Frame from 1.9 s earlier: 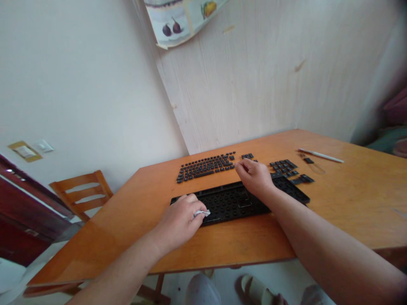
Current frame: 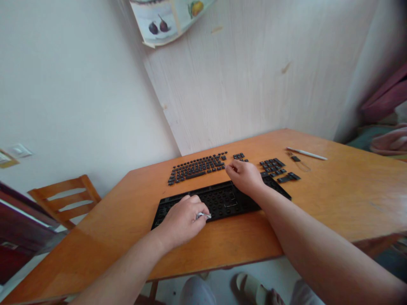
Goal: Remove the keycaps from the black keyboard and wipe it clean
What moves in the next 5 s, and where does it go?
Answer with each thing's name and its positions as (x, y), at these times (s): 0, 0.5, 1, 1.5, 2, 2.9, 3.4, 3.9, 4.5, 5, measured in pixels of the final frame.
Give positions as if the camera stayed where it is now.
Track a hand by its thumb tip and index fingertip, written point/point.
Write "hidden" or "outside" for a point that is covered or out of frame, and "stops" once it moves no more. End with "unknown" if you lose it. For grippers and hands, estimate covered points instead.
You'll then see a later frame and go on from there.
crumpled white wipe: (203, 216) (213, 210) (211, 219) (208, 205) (217, 205) (217, 204) (223, 200) (224, 206) (227, 202) (235, 207)
left hand: (205, 215)/(208, 219) (213, 210)/(216, 213) (212, 218)/(217, 222) (212, 208)/(216, 210) (218, 206)/(223, 210) (216, 205)/(223, 208) (223, 202)/(230, 205) (225, 205)/(232, 211) (226, 203)/(234, 208) (232, 207)/(238, 211)
right hand: (228, 167)/(232, 175) (228, 175)/(230, 178) stops

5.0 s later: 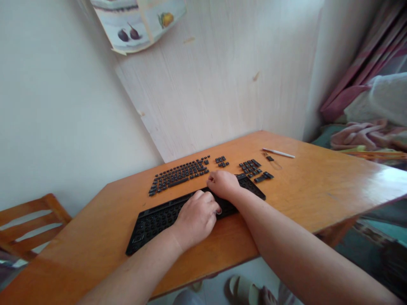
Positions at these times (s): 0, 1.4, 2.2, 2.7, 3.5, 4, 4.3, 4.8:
crumpled white wipe: (216, 213) (194, 217) (190, 222) (190, 224) (190, 225) (193, 227) stops
left hand: (213, 213)/(219, 216) (198, 208)/(201, 212) (199, 213)/(205, 212) (200, 214)/(205, 213) (200, 215)/(205, 211) (200, 217)/(206, 213) stops
right hand: (210, 181)/(211, 183) (210, 180)/(211, 182) (211, 180)/(211, 182) (211, 178)/(212, 181) (242, 147)/(237, 156) (239, 222)/(227, 204) (233, 221)/(221, 202) (233, 222)/(220, 206)

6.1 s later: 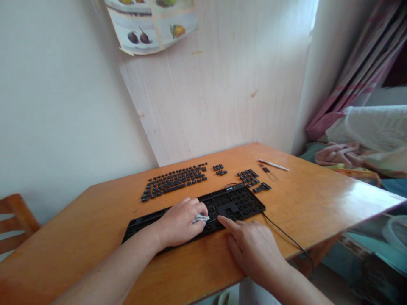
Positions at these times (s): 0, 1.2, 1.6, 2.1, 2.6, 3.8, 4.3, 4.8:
crumpled white wipe: (200, 219) (203, 217) (203, 217) (200, 217) (205, 210) (213, 213) (203, 203) (201, 206)
left hand: (203, 221)/(205, 221) (204, 218)/(205, 222) (202, 218)/(203, 222) (200, 219)/(202, 223) (208, 212)/(207, 215) (211, 213)/(213, 217) (206, 208)/(207, 211) (204, 211)/(208, 211)

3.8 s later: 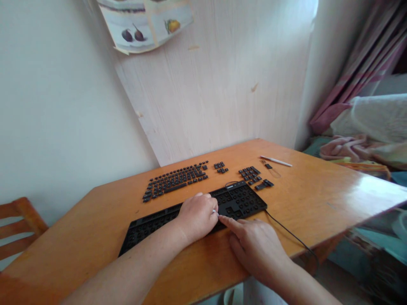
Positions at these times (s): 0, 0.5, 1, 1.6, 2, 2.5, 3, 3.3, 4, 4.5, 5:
crumpled white wipe: (214, 212) (204, 202) (202, 205) (195, 215) (195, 212) (197, 211) (198, 213) (196, 210) (199, 205) (206, 205) (205, 204)
left hand: (213, 212)/(215, 216) (207, 207)/(208, 210) (205, 210)/(209, 210) (210, 205)/(210, 209) (210, 202)/(210, 206) (213, 201)/(215, 205) (213, 204)/(217, 204) (211, 198)/(213, 199) (206, 205)/(204, 206) (207, 206)/(208, 210) (207, 207)/(209, 210)

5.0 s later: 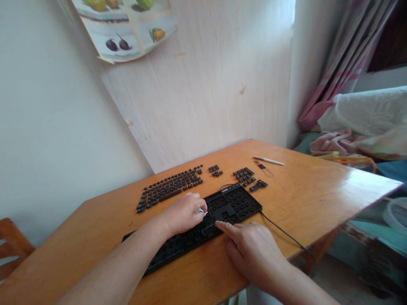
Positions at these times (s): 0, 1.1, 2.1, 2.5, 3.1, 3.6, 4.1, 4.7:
crumpled white wipe: (201, 211) (206, 215) (200, 210) (194, 209) (189, 215) (188, 216) (183, 218) (171, 225)
left hand: (203, 213)/(205, 216) (203, 217)/(207, 221) (197, 210)/(201, 213) (191, 209)/(196, 212) (186, 218)/(194, 218) (185, 219)/(191, 219) (180, 220)/(188, 223) (166, 227)/(175, 229)

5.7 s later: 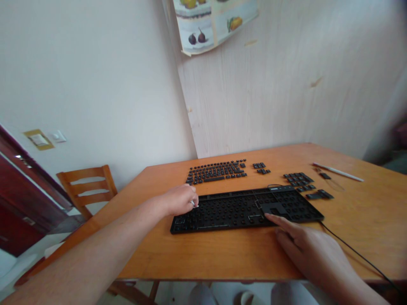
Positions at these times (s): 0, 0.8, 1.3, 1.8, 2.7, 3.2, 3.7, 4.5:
crumpled white wipe: (193, 204) (180, 205) (181, 206) (218, 194) (242, 201) (234, 202) (225, 204) (208, 205)
left hand: (190, 204)/(197, 208) (176, 207)/(182, 211) (177, 204)/(180, 210) (215, 194)/(221, 198) (240, 202)/(247, 207) (232, 203)/(238, 208) (221, 206)/(228, 210) (205, 207)/(212, 211)

